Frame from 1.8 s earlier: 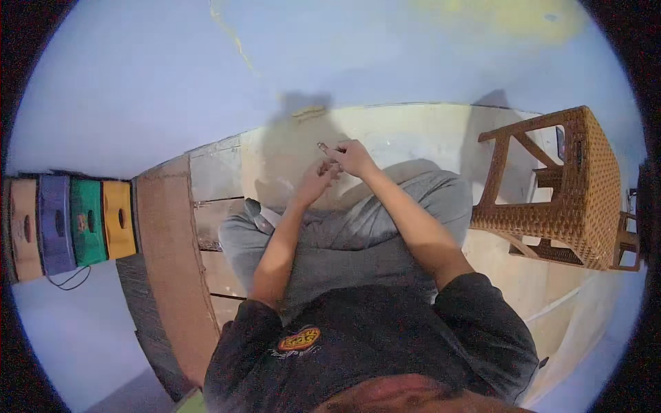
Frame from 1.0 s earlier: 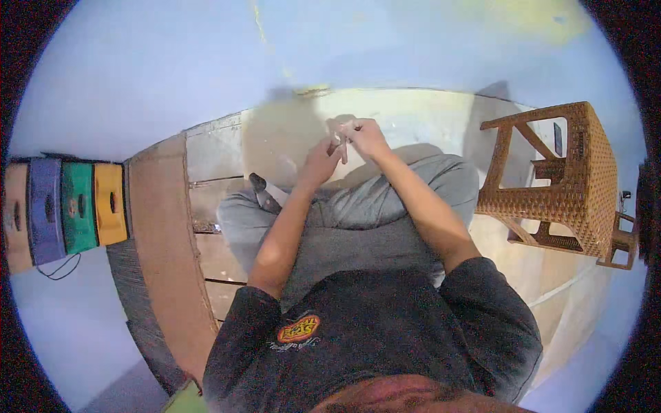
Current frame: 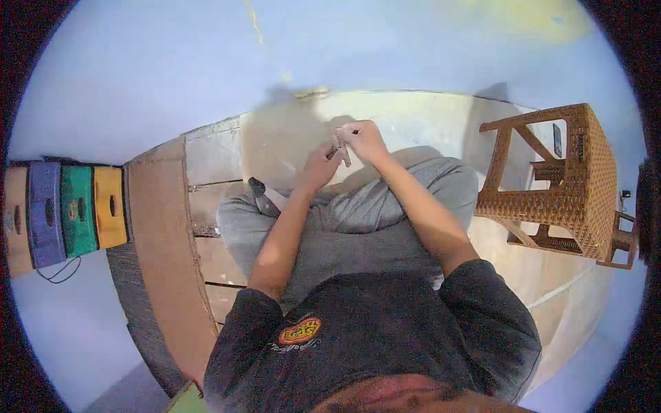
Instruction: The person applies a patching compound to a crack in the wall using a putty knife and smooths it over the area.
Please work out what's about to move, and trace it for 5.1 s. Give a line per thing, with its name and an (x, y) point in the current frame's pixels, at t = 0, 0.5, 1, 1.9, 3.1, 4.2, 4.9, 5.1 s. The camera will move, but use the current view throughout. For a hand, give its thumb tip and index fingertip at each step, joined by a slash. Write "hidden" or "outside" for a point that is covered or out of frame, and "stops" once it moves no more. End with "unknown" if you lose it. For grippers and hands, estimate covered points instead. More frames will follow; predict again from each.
small metal putty blade: (334, 150) (333, 151) (333, 151) (332, 148) (340, 149) (324, 150) (279, 101) (295, 111)
left hand: (343, 151)/(339, 151) (342, 154)/(339, 153) (345, 152)/(341, 148) (340, 149)/(340, 154) (348, 150)/(348, 150) (334, 151)/(335, 157) (284, 99)/(290, 109) (295, 106)/(300, 113)
right hand: (336, 132)/(341, 140) (341, 132)/(345, 142) (341, 134)/(345, 145) (341, 126)/(339, 132) (342, 126)/(344, 135) (328, 132)/(336, 141) (325, 156)/(333, 145) (329, 165)/(332, 152)

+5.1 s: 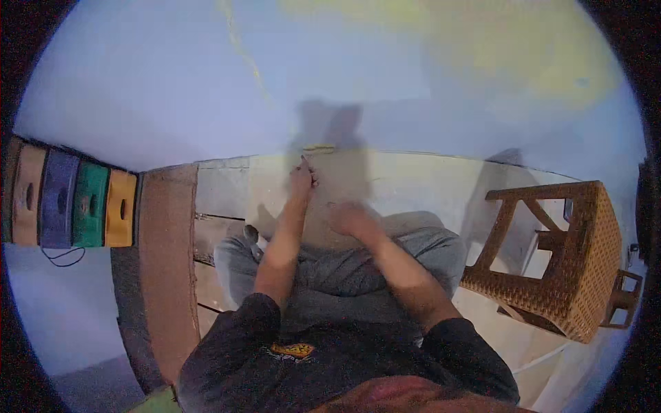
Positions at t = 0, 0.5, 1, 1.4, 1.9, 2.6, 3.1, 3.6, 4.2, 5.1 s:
small metal putty blade: (304, 159) (309, 149) (303, 146) (307, 157) (313, 148) (308, 151) (308, 148) (305, 145) (304, 151) (307, 141)
left hand: (304, 154)/(309, 162) (309, 147)/(312, 154) (308, 153)/(306, 148) (302, 167)/(301, 170) (319, 159)/(317, 161) (317, 164)/(312, 152) (317, 176)/(315, 158) (312, 158)/(309, 148) (308, 164)/(305, 150) (310, 148)/(304, 143)
right hand: (329, 219)/(334, 205) (331, 229)/(334, 212) (326, 230)/(332, 217) (320, 232)/(322, 217) (325, 229)/(333, 215) (329, 230)/(334, 215) (325, 229)/(331, 214) (333, 226)/(339, 212) (328, 227)/(333, 213) (332, 221)/(333, 209)

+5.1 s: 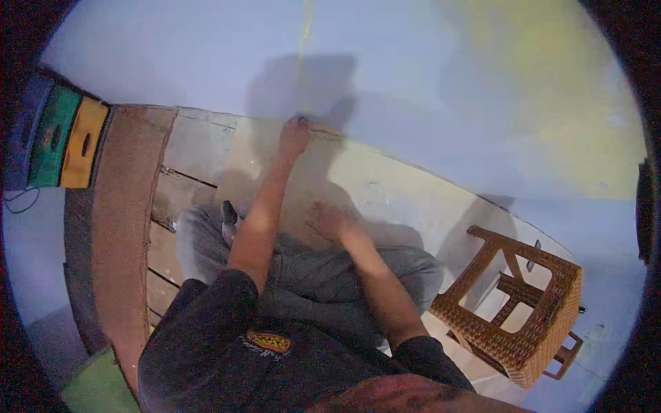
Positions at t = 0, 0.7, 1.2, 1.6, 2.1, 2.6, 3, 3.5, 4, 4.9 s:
left hand: (304, 131)/(298, 122) (306, 144)/(305, 131) (301, 139)/(300, 131) (306, 136)/(303, 130) (302, 129)/(308, 137) (299, 129)/(303, 131) (299, 130)/(304, 136) (301, 126)/(304, 133) (292, 142)/(294, 129) (303, 136)/(297, 135)
right hand: (309, 214)/(311, 201) (306, 221)/(312, 205) (304, 222)/(310, 206) (306, 219)/(310, 205) (305, 222)/(311, 208) (303, 221)/(309, 206) stops

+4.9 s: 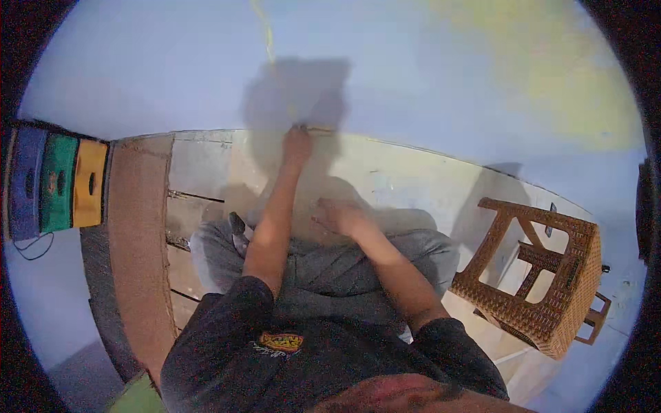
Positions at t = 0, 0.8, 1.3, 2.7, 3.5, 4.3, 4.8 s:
small metal putty blade: (302, 127) (318, 151) (321, 161) hidden (282, 150) (286, 156) (281, 154)
small dark metal scraper: hidden (340, 168) (358, 159) (354, 180) (316, 166) (304, 163) (303, 163)
left hand: (307, 135)/(301, 135) (321, 157)/(324, 154) (321, 167)/(319, 164) (227, 207)/(241, 207) (289, 149)/(290, 146) (291, 158)/(289, 157) (288, 156)/(285, 157)
right hand: (315, 219)/(321, 202) (337, 171)/(341, 167) (341, 168)/(350, 144) (340, 175)/(336, 181) (309, 156)/(306, 161) (293, 163)/(290, 164) (292, 164)/(289, 166)

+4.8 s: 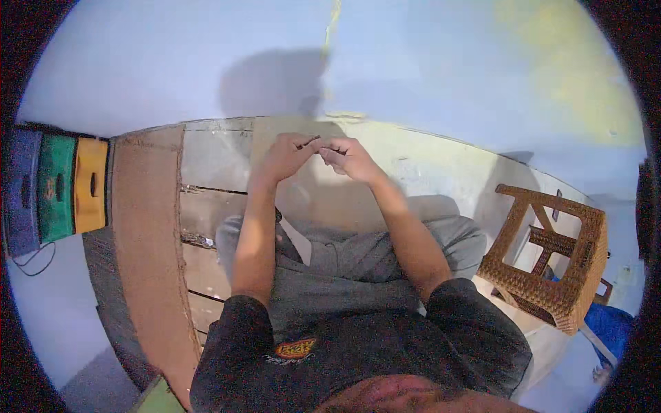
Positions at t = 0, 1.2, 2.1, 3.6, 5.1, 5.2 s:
small dark metal scraper: (334, 151) (328, 150) (328, 153) (323, 152) (347, 122) (345, 122)
left hand: (319, 144)/(313, 145) (309, 141)/(302, 152) (317, 145)/(308, 165) (315, 140)/(304, 135) (320, 139)/(312, 149) (317, 141)/(306, 154)
right hand: (322, 151)/(319, 154) (316, 148)/(317, 161) (315, 156)/(313, 156) (315, 153)/(310, 156) (345, 116)/(341, 118) (340, 117)/(335, 120)

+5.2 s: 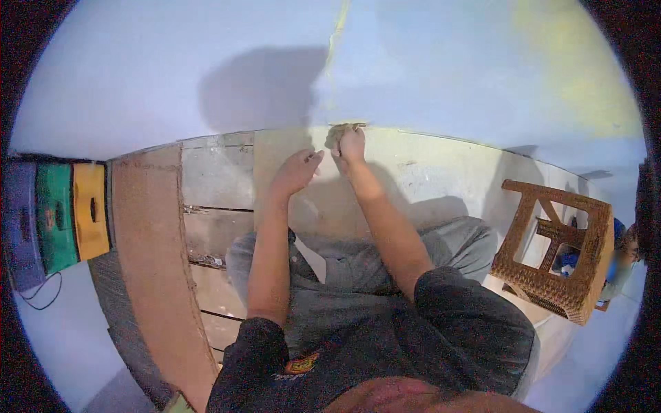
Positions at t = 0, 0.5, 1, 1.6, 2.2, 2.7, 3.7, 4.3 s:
small dark metal scraper: (351, 128) (353, 121) (326, 129) (394, 133) (386, 125) (387, 124) (384, 123) (380, 127)
right hand: (346, 124)/(340, 127) (345, 123)/(345, 122) (323, 133)/(326, 129) (382, 134)/(391, 133) (379, 124)/(389, 126) (379, 125)/(390, 126) (377, 123)/(386, 126) (372, 125)/(384, 129)

